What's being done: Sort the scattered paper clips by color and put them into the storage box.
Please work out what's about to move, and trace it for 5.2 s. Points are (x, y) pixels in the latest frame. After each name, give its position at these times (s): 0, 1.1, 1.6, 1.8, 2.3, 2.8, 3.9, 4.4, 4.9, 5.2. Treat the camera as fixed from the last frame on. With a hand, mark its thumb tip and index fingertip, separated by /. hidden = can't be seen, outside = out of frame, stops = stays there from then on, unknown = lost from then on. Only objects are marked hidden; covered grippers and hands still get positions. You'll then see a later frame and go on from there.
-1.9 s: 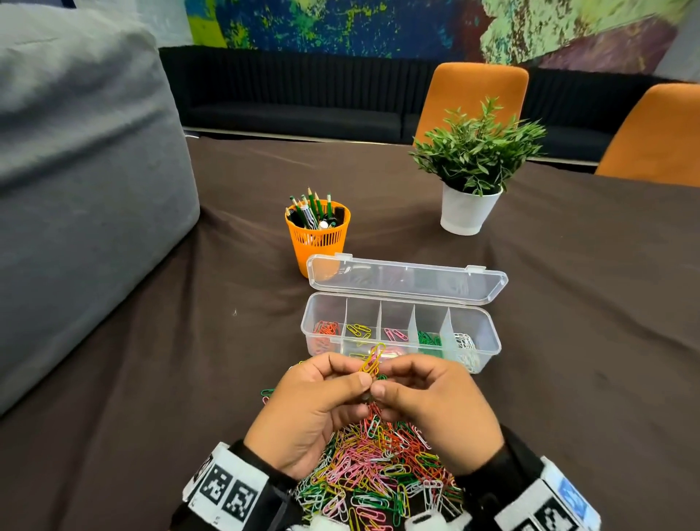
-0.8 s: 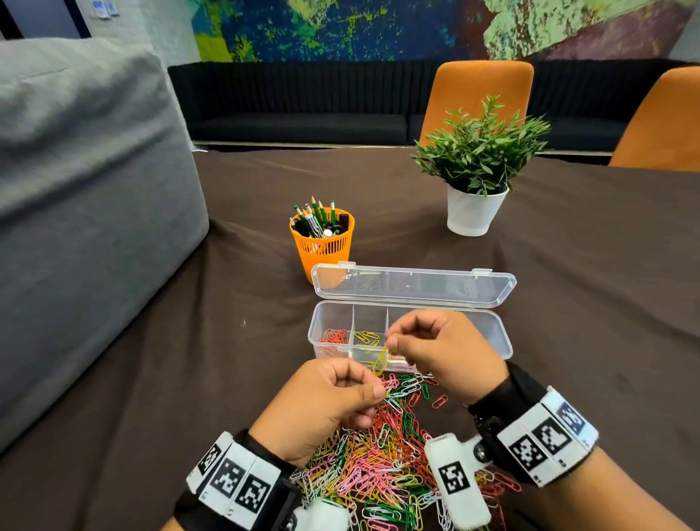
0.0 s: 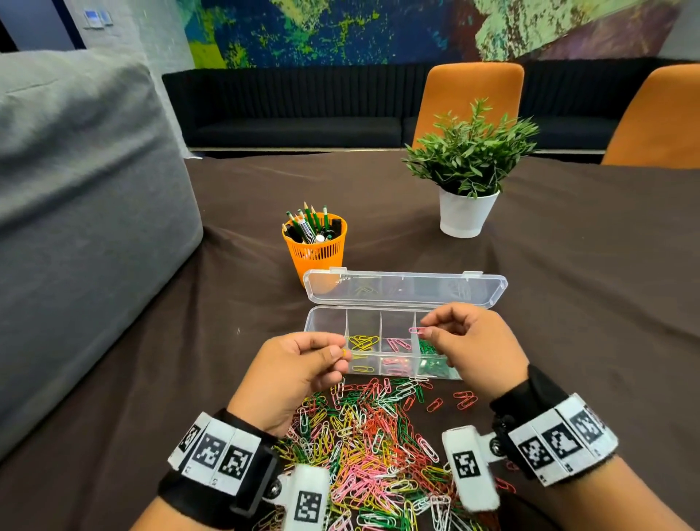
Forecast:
bunch of white paper clips: hidden hidden (307, 407) (302, 399) (308, 402) (308, 398) (310, 397) (310, 397) (310, 392) (328, 391)
left hand: (338, 351)/(345, 344) (324, 421)/(333, 420) (297, 398)/(296, 384) (295, 393)/(295, 379) (300, 396)/(300, 383) (302, 393)/(300, 380) (302, 392)/(301, 378) (303, 392)/(302, 377) (302, 388)/(302, 372) (319, 384)/(318, 369)
right hand: (422, 333)/(424, 329) (473, 422)/(460, 418) (383, 348)/(370, 351) (334, 317)/(320, 318) (319, 325)/(331, 335) (325, 332)/(332, 335) (326, 331)/(334, 337) (350, 309)/(356, 313) (426, 347)/(418, 347) (439, 364)/(430, 358)

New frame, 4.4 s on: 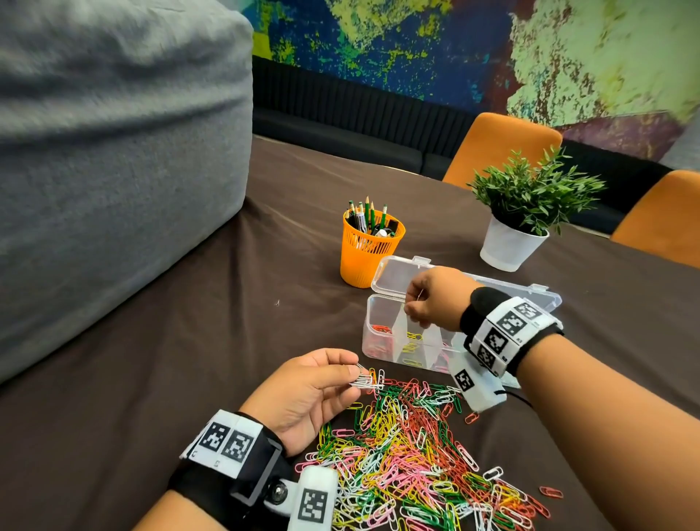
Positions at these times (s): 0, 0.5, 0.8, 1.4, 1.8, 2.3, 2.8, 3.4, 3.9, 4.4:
bunch of white paper clips: (364, 380) (365, 375) (383, 379) (409, 399) (391, 384) (373, 363) (392, 365) (426, 362) hidden hidden
red paper clip: hidden hidden hidden hidden (509, 421) (398, 309) hidden hidden hidden hidden
green paper clip: hidden hidden hidden hidden hidden hidden hidden (409, 372) (427, 375) (452, 358)
left hand: (359, 373)/(358, 359) (359, 369)/(358, 354) (376, 369)/(377, 355) (405, 395)/(407, 375) (388, 379)/(401, 363) (373, 358)/(376, 342) (385, 363)/(378, 345) (422, 391)/(421, 369) (438, 398)/(437, 377) (464, 373)/(467, 355)
right hand: (405, 306)/(410, 311) (473, 360)/(469, 358) (499, 376)/(492, 368) (550, 522)/(551, 514) (519, 428)/(530, 437) (398, 310)/(411, 317) (396, 368)/(393, 362) (434, 369)/(433, 366) (522, 356)/(528, 360) (455, 372)/(461, 361)

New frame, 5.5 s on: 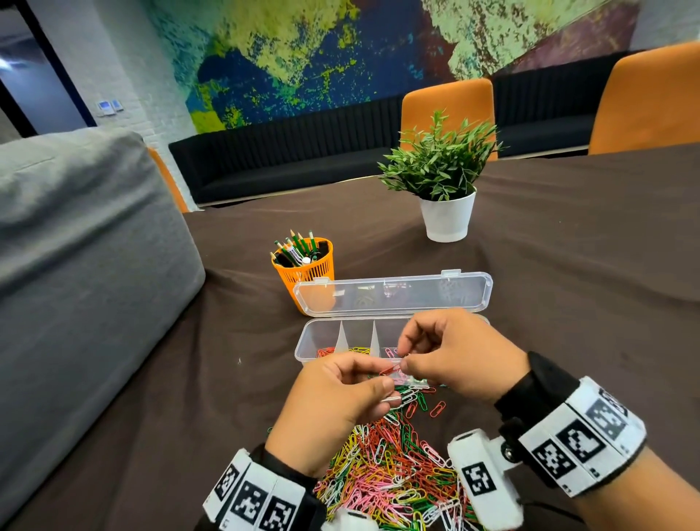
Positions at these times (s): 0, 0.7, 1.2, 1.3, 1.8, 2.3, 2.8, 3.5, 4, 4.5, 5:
green paper clip: hidden hidden hidden hidden hidden hidden (365, 342) (363, 346) (343, 340) (326, 334) (389, 326)
white paper clip: hidden (390, 350) (386, 331) (384, 331) hidden hidden hidden hidden hidden hidden hidden
left hand: (391, 383)/(394, 367) (375, 359)/(376, 352) (370, 352)/(368, 345) (367, 350)/(365, 345) (313, 327)/(315, 324) (320, 336)/(322, 330) (360, 349)/(367, 332) (357, 350)/(355, 331) (355, 346)/(353, 335) (315, 336)/(322, 326) (378, 323)/(384, 321)
right hand: (404, 365)/(403, 358) (389, 357)/(386, 347) (387, 336)/(393, 327) (386, 336)/(391, 330) (444, 313)/(434, 313) (448, 329)/(443, 330) (362, 360)/(377, 360) (389, 368)/(390, 364) (450, 325)/(451, 324) (439, 310)/(435, 311) (453, 314)/(451, 310)

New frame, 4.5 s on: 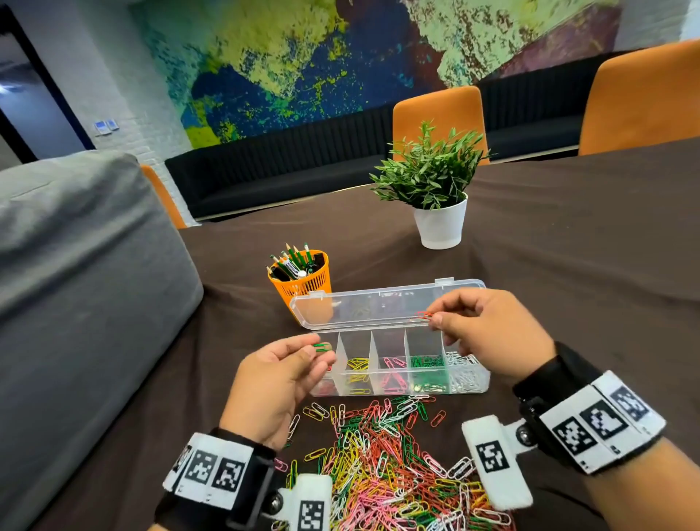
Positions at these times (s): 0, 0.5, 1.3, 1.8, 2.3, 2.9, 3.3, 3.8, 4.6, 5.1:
green paper clip: (323, 348) (386, 337) hidden hidden hidden hidden hidden hidden hidden hidden
bunch of red paper clips: hidden hidden hidden hidden (407, 427) (359, 390) (336, 363) (318, 334) (318, 370) (318, 370)
handful of mixed-color paper clips: hidden hidden hidden hidden (348, 425) (352, 464) (338, 445) (337, 442) (329, 428) (331, 425)
left hand: (312, 350)/(319, 340) (374, 334)/(380, 332) (322, 339)/(305, 363) outside/(378, 464) (358, 436)/(363, 431) (354, 391)/(376, 405) (321, 389)/(350, 387) (319, 399)/(351, 393) (305, 393)/(345, 379) (308, 392)/(349, 378)
right hand: (433, 320)/(430, 321) (448, 322)/(446, 319) (426, 339)/(432, 336) (415, 476)/(396, 427) (405, 446)/(401, 433) (355, 397)/(348, 392) (324, 360)/(322, 364) (314, 331)/(311, 336) (338, 404)/(325, 397) (349, 416)/(333, 416)

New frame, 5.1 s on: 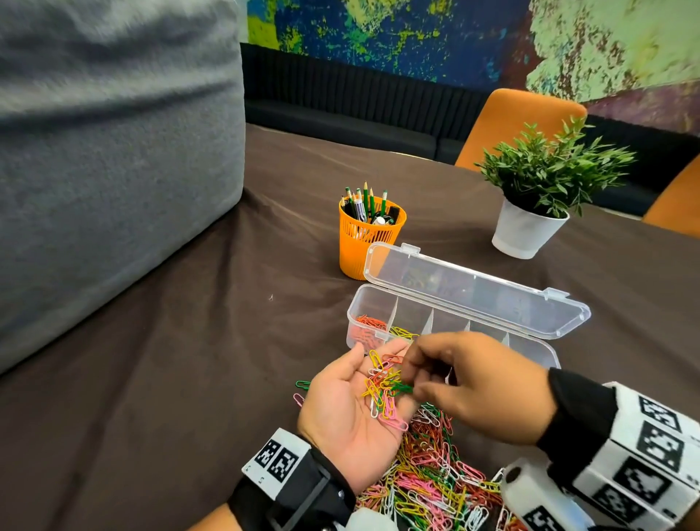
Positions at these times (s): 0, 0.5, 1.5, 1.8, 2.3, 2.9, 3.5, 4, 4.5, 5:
handful of mixed-color paper clips: (384, 388) (387, 387) (397, 398) (396, 397) (388, 401) (381, 377) (379, 391) (380, 374) (370, 371) (374, 374)
left hand: (369, 345)/(416, 348) (369, 344)/(417, 348) (378, 343)/(431, 351) (367, 341)/(425, 358) (347, 333)/(419, 345) (335, 328)/(399, 337) (328, 322)/(408, 334) (323, 322)/(396, 332) (317, 320)/(390, 328) (317, 322)/(389, 329)
right hand: (419, 389)/(406, 383) (415, 393)/(417, 393) (415, 364)/(412, 362) (426, 325)/(408, 335) (389, 373)/(391, 378) (388, 296)/(375, 292) (374, 369)/(373, 367) (385, 293)/(389, 293) (370, 416)/(373, 389) (391, 400)/(406, 391)

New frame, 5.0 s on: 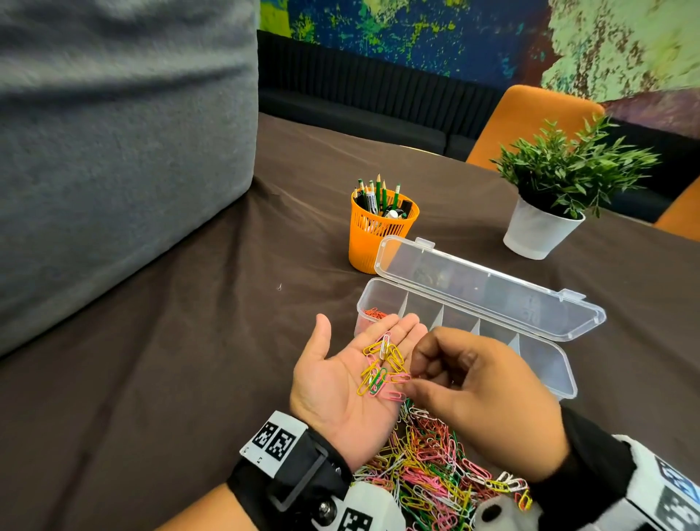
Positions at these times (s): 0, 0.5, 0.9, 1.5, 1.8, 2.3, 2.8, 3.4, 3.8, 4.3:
handful of mixed-color paper clips: (383, 368) (380, 369) (378, 368) (373, 368) (374, 362) (386, 373) (384, 372) (387, 382) (384, 383) (374, 378)
pink paper clip: hidden hidden (393, 396) (376, 399) (451, 323) hidden hidden hidden hidden hidden
yellow paper clip: hidden hidden hidden hidden hidden (385, 350) (382, 346) (382, 348) (408, 323) (440, 310)
left hand: (328, 313)/(400, 324) (328, 314)/(402, 322) (328, 313)/(400, 323) (327, 314)/(400, 320) (324, 311)/(395, 319) (345, 311)/(417, 327) (348, 312)/(418, 330) (356, 312)/(423, 332) (350, 311)/(415, 324) (346, 314)/(403, 322)
right hand: (402, 394)/(418, 386) (390, 385)/(398, 376) (394, 417)/(387, 401) (387, 410)/(393, 409) (457, 332)/(464, 337) (402, 340)/(387, 337) (409, 341)/(393, 339) (398, 358)/(401, 362) (407, 339)/(416, 340) (447, 315)/(445, 314)

